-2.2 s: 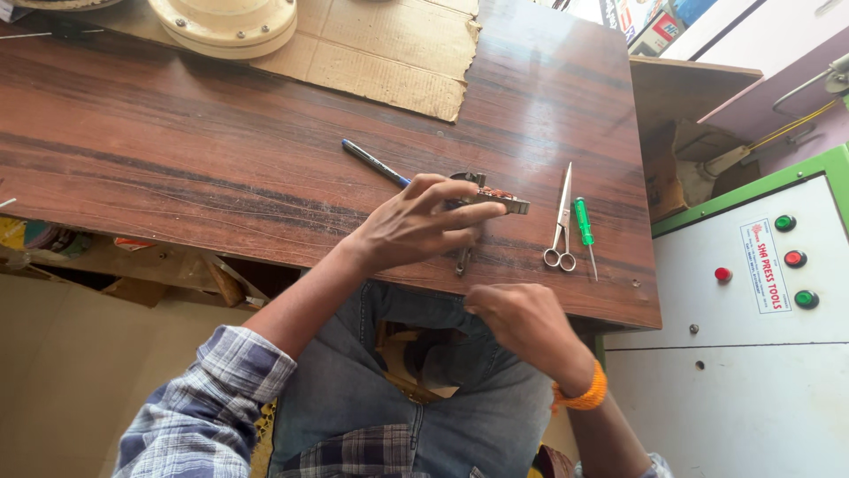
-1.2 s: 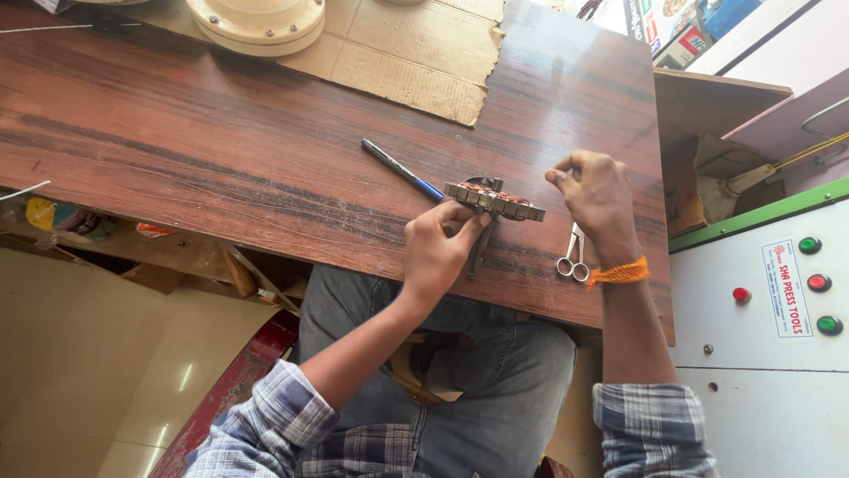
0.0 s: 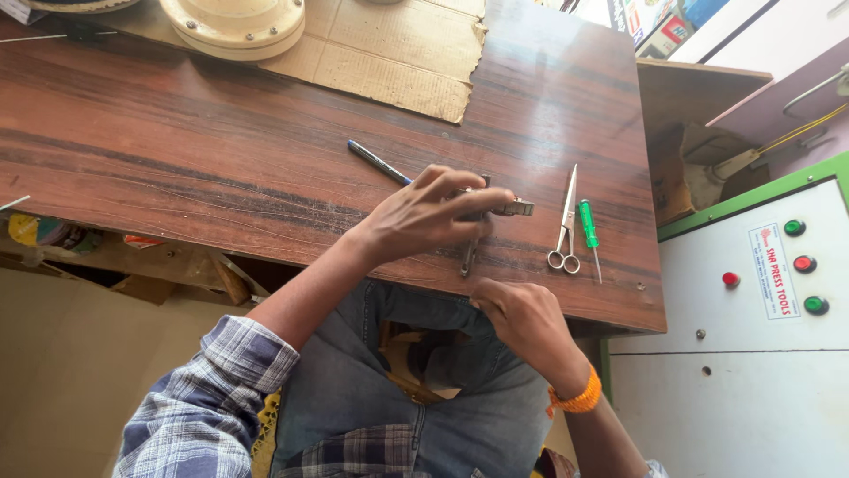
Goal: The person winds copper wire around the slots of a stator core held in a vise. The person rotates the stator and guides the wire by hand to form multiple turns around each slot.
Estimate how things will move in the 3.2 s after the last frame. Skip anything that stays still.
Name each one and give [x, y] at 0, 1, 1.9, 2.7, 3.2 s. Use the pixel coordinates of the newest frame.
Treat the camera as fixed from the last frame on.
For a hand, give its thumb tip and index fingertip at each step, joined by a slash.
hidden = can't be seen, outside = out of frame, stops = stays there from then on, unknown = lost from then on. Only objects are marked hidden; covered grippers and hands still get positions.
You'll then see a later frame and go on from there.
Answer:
thin copper wire: hidden [526, 181] [519, 235] hidden hidden
left hand: [466, 234]/[485, 229] [477, 222]/[474, 205] [478, 216]/[509, 154] [471, 210]/[512, 185] [356, 78]/outside
right hand: [478, 299]/[477, 294] [539, 174]/[543, 172] [531, 242]/[534, 247] [488, 281]/[479, 270] [472, 376]/[462, 378]

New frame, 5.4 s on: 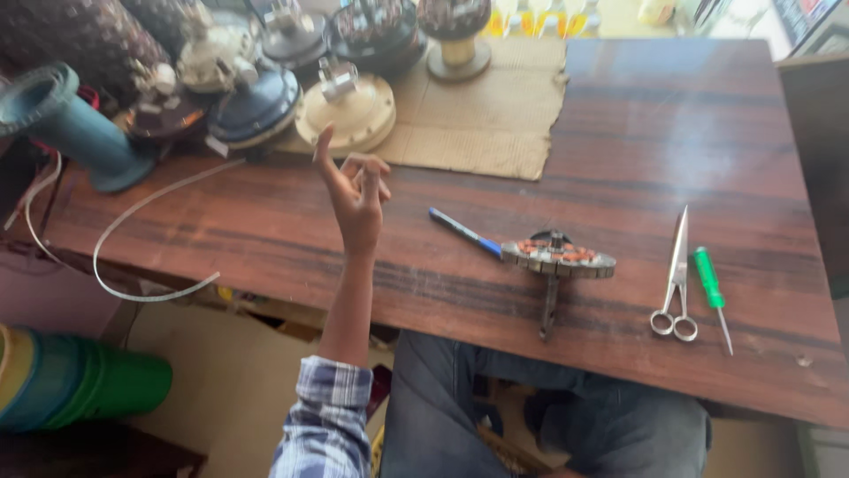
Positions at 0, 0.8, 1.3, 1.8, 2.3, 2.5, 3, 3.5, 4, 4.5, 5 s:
stator core with copper coils: [557, 259] [557, 259] [557, 259] [557, 259] [557, 259] [556, 256] [560, 260] [574, 262] [579, 264] [547, 257] [562, 259]
thin copper wire: hidden hidden hidden hidden hidden hidden hidden [608, 269] [604, 256] [601, 246] [598, 236]
left hand: [377, 151]/[332, 114] [470, 216]/[467, 209] [491, 249]/[502, 248] [534, 297]/[551, 294] [571, 302]/[565, 294] [563, 284]/[567, 282] [561, 278]/[550, 266] [571, 276]/[587, 230] [563, 294]/[587, 279] [559, 288]/[560, 286] [568, 276]/[569, 278]
right hand: outside/[529, 471] [607, 392]/[602, 383] [552, 292]/[572, 288] [606, 335]/[592, 314] [576, 263]/[582, 259] [574, 236]/[574, 232] [621, 226]/[630, 225] [624, 278]/[623, 281] [581, 320]/[581, 310] [576, 249]/[579, 245] [613, 228]/[616, 225]

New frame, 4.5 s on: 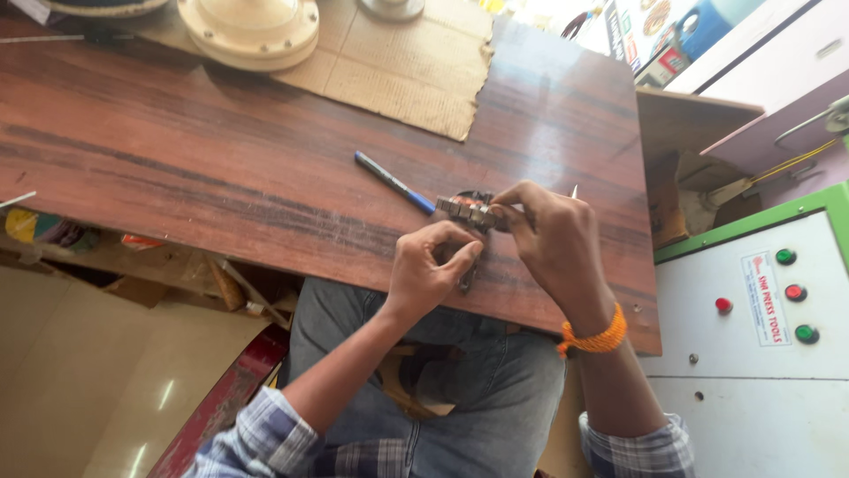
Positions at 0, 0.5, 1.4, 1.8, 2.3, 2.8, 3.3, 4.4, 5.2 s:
stator core with copper coils: [472, 212] [486, 215] [494, 219] [495, 221] [480, 216] [480, 216] [498, 222] [477, 215] [498, 220]
thin copper wire: [511, 209] [506, 201] [493, 252] hidden hidden hidden [530, 235] hidden [547, 211]
left hand: [476, 244]/[476, 242] [483, 234]/[482, 236] [482, 232]/[509, 202] [467, 258]/[486, 249] [477, 243]/[474, 240] [488, 243]/[492, 227] [483, 238]/[521, 182] [476, 242]/[474, 249] [482, 235]/[517, 177]
right hand: [499, 207]/[501, 203] [520, 195]/[521, 193] [500, 269]/[500, 266] [491, 292]/[490, 285] [501, 197]/[504, 195] [541, 201]/[545, 200] [549, 244]/[545, 243] [497, 193]/[502, 189] [565, 203]/[562, 206]

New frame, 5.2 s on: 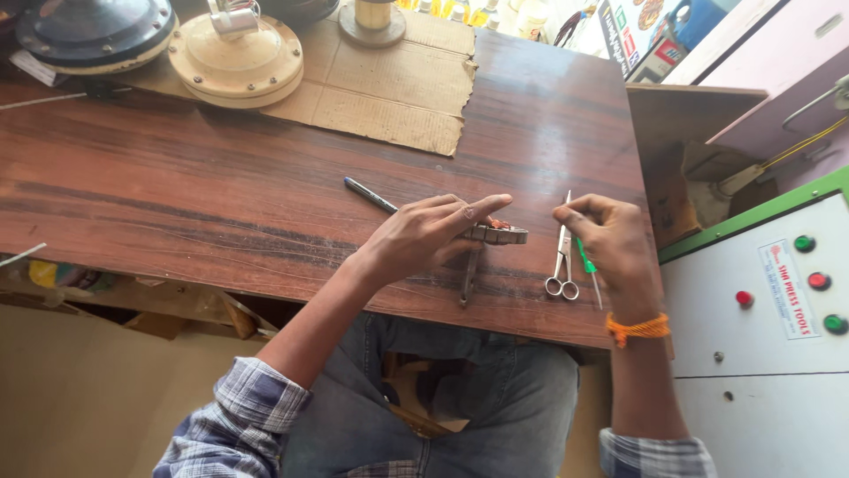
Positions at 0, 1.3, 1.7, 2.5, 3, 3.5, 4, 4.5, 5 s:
stator core with copper coils: [488, 232] [465, 227] [478, 228] [488, 232] [478, 227] [471, 228] [476, 228] [489, 233] [488, 234]
thin copper wire: [541, 218] hidden [513, 204] hidden hidden hidden [482, 200] [549, 213] [506, 261]
left hand: [475, 248]/[503, 189] [473, 257]/[471, 262] [475, 251]/[468, 243] [474, 244]/[498, 206] [459, 283]/[470, 275] [468, 252]/[470, 253] [472, 247]/[474, 247] [482, 246]/[506, 189] [481, 248]/[497, 214]
right hand: [558, 209]/[557, 212] [484, 210]/[488, 207] [520, 195]/[528, 195] [480, 286]/[486, 281] [496, 300]/[492, 293] [485, 201]/[490, 198] [490, 190]/[495, 186] [570, 208]/[571, 208] [521, 284]/[519, 281]

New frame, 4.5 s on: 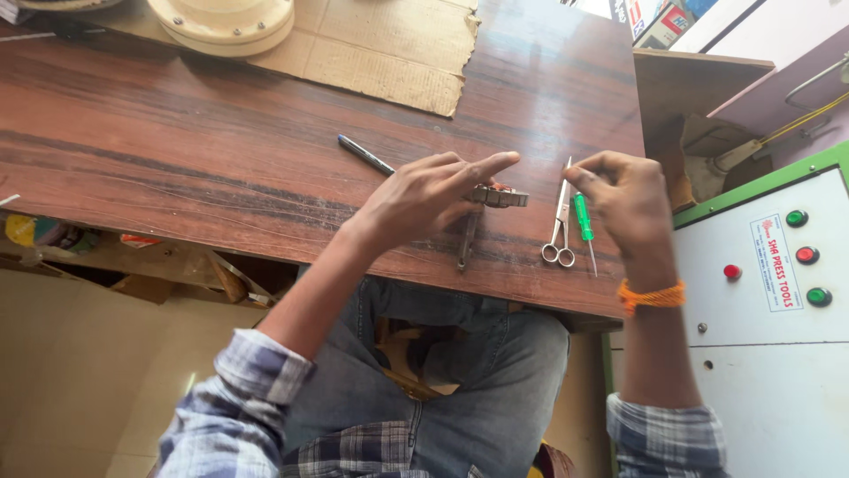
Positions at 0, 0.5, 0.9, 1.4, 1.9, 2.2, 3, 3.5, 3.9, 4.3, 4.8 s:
thin copper wire: [549, 178] [504, 224] [470, 254] [485, 209] [501, 161] [528, 164] [501, 226] [492, 217] [490, 243] [490, 241] hidden
left hand: [479, 209]/[508, 148] [478, 212]/[496, 177] [468, 209]/[506, 188] [461, 240]/[456, 233] [471, 204]/[470, 207] [474, 201]/[466, 198] [477, 208]/[491, 181] [480, 204]/[493, 180] [481, 203]/[491, 178] [481, 203]/[493, 178] [467, 228]/[484, 220]
right hand: [571, 173]/[571, 173] [519, 247]/[517, 244] [467, 278]/[468, 274] [505, 246]/[507, 243] [509, 147]/[514, 142] [547, 153]/[552, 150] [515, 252]/[518, 249] [505, 238]/[502, 234] [498, 263]/[494, 258] [496, 261]/[494, 258] [479, 299]/[477, 292]

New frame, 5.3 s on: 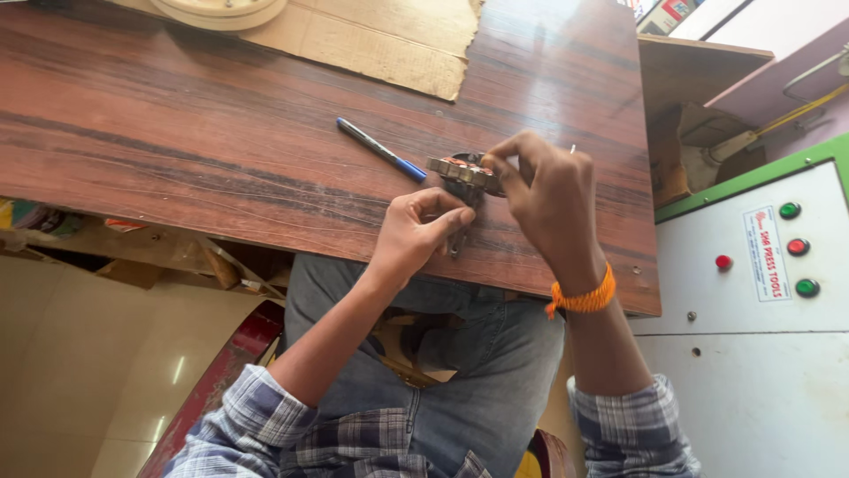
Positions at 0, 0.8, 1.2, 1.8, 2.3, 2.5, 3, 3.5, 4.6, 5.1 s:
stator core with copper coils: [467, 175] [490, 183] [487, 185] [491, 185] [470, 175] [474, 176] [479, 178] [488, 183] [479, 180] [480, 180]
thin copper wire: hidden [559, 158] [536, 203] [510, 174] [491, 153] [484, 146] [517, 147] [594, 153] [486, 247] hidden
left hand: [470, 214]/[466, 216] [483, 196]/[518, 135] [483, 196]/[502, 160] [470, 215]/[483, 208] [465, 215]/[459, 214] [467, 206]/[466, 209] [473, 195]/[468, 197] [477, 191]/[505, 141] [472, 200]/[489, 167] [468, 206]/[499, 145]
right hand: [490, 157]/[496, 155] [581, 148]/[587, 149] [559, 211]/[562, 212] [471, 300]/[470, 295] [493, 146]/[504, 148] [489, 134]/[498, 135] [534, 133]/[541, 133] [613, 144]/[614, 146] [491, 271]/[494, 266] [460, 302]/[457, 299]

